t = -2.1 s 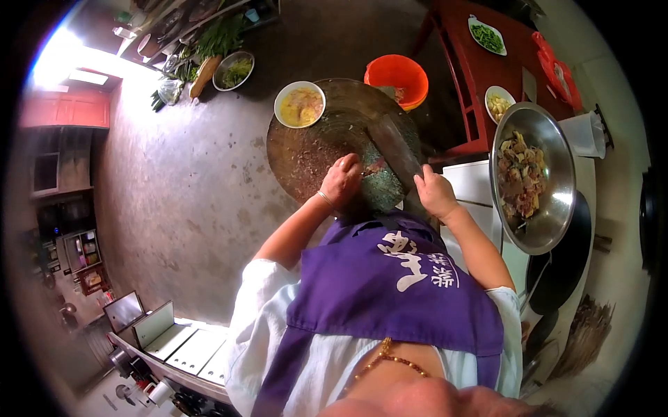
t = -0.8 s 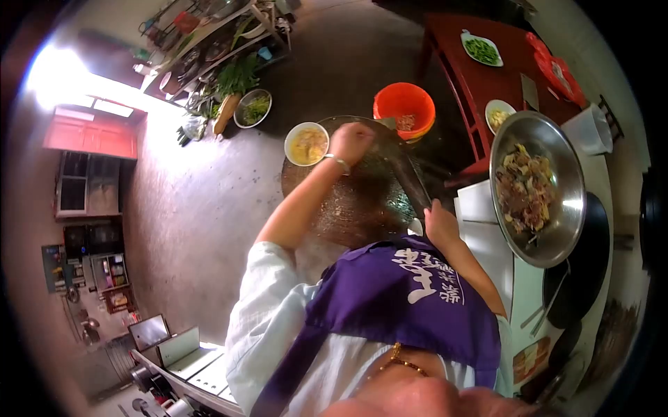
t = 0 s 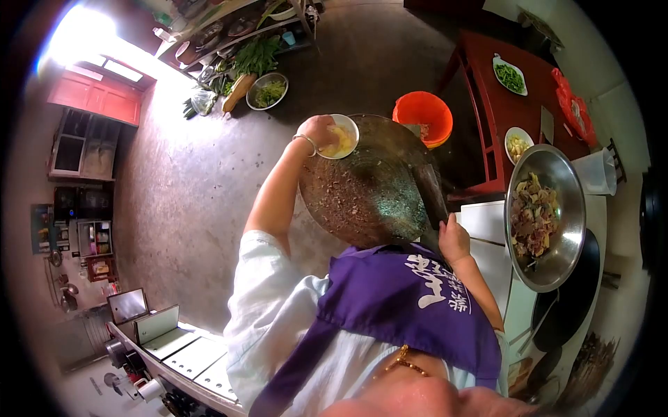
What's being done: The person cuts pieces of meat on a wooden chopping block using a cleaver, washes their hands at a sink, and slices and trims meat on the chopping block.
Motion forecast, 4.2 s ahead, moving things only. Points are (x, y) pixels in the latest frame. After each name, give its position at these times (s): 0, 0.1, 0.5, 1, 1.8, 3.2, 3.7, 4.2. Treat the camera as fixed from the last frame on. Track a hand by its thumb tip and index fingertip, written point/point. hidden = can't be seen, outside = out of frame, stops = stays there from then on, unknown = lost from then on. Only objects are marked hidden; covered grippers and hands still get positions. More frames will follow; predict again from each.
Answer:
long yellowish strand of poultry intestine: (339, 139) (336, 137) (329, 137) (331, 127) (308, 93) (301, 91) (324, 87) hidden
left hand: (334, 139)/(334, 129) (331, 134)/(328, 127) (328, 123)/(320, 121) (335, 107)/(329, 110) (272, 34)/(279, 37) unknown

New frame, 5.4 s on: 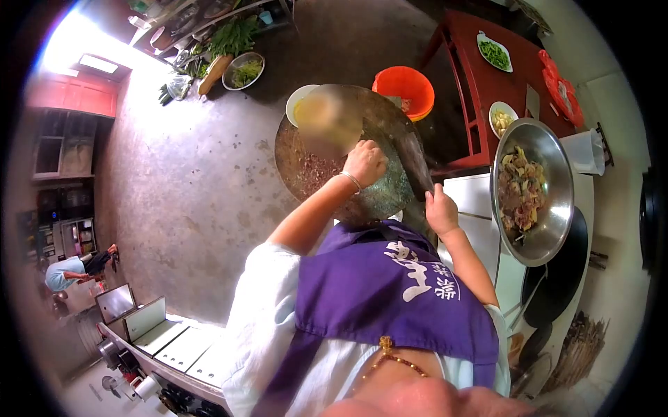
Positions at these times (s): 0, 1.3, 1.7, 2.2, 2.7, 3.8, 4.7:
metal cleaver: (414, 165) (387, 183) (420, 169) (420, 173) (426, 188) (412, 176) (414, 174)
long yellowish strand of poultry intestine: (342, 138) (343, 143) (341, 130) (358, 137) (358, 137) (328, 169) (356, 154)
small pale piece of fat: hidden (385, 167) (385, 167) (398, 145) hidden hidden hidden
left hand: (382, 163)/(377, 159) (366, 179)/(362, 177) (362, 181)/(364, 174) (404, 149)/(400, 145) (445, 164)/(442, 158) (337, 196)/(337, 192) (363, 132)/(368, 130)
right hand: (427, 194)/(434, 190) (408, 215)/(415, 214) (430, 204)/(437, 202) (432, 205)/(437, 204) (430, 205)/(436, 203) stops

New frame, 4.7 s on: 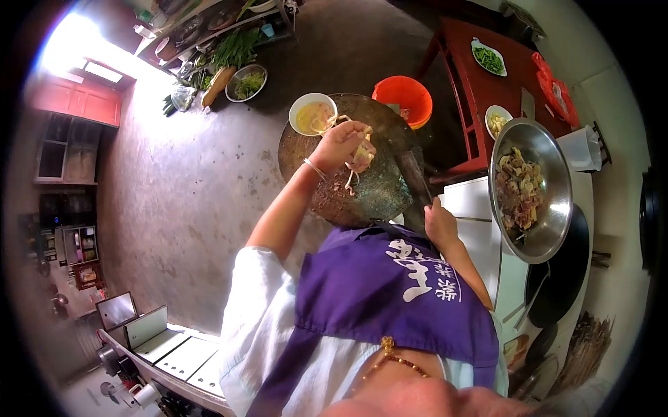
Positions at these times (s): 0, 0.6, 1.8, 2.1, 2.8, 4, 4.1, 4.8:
long yellowish strand of poultry intestine: (357, 152) (355, 157) (353, 142) (362, 155) (360, 158) (367, 159) (368, 160) (377, 120)
left hand: (363, 134)/(368, 133) (366, 176)/(370, 169) (389, 176)/(383, 174) (360, 179)/(359, 176) (310, 122)/(311, 117) (365, 172)/(365, 163) (366, 169)/(361, 166) (370, 64)/(374, 64)

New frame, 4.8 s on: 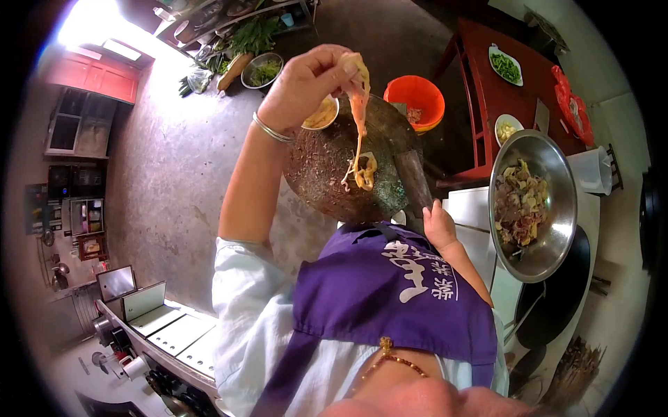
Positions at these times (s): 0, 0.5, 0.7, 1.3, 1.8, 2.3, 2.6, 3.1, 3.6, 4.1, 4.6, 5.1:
metal cleaver: (413, 178) (404, 171) (387, 173) (362, 184) (370, 184) (388, 171) (397, 164) (347, 179) (393, 160) (386, 150) (338, 182) (362, 180)
long yellowish strand of poultry intestine: (360, 120) (328, 107) (291, 125) (264, 156) (261, 133) (300, 103) (306, 140) (308, 180) (327, 154) (340, 170) (325, 184) (318, 171)
left hand: (353, 63)/(360, 63) (286, 49)/(310, 42) (255, 85)/(276, 74) (249, 135)/(261, 132) (238, 96)/(253, 99) (281, 49)/(303, 58) (289, 128)/(296, 122) (293, 177)/(292, 175) (319, 134)/(322, 139) (324, 187)/(317, 188) (318, 197)/(315, 200) (315, 177)/(315, 184)
right hand: (425, 209)/(433, 204) (419, 204)/(424, 198) (407, 203)/(411, 197) (377, 212)/(385, 212) (383, 217)/(392, 213) (402, 199)/(408, 197) (412, 195)/(419, 194) (366, 194)/(374, 190) (408, 191)/(416, 191) (398, 187)/(405, 182) (361, 201)/(368, 197) (382, 203)/(391, 200)

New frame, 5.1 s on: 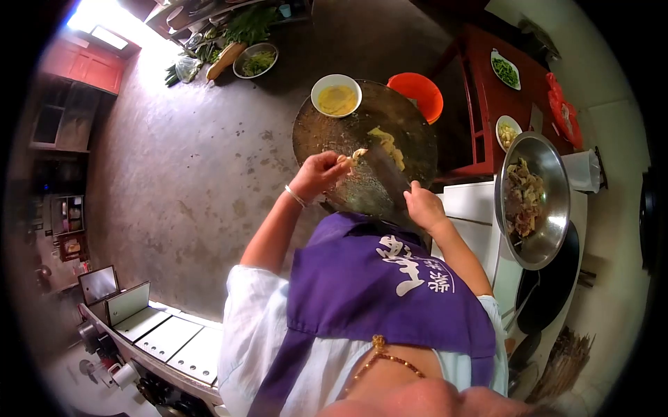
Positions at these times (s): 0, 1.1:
metal cleaver: (385, 171) (407, 153)
long yellowish strand of poultry intestine: (352, 158) (384, 147)
left hand: (349, 165)/(346, 172) (382, 161)/(377, 135)
right hand: (406, 194)/(414, 191) (410, 177)/(410, 181)

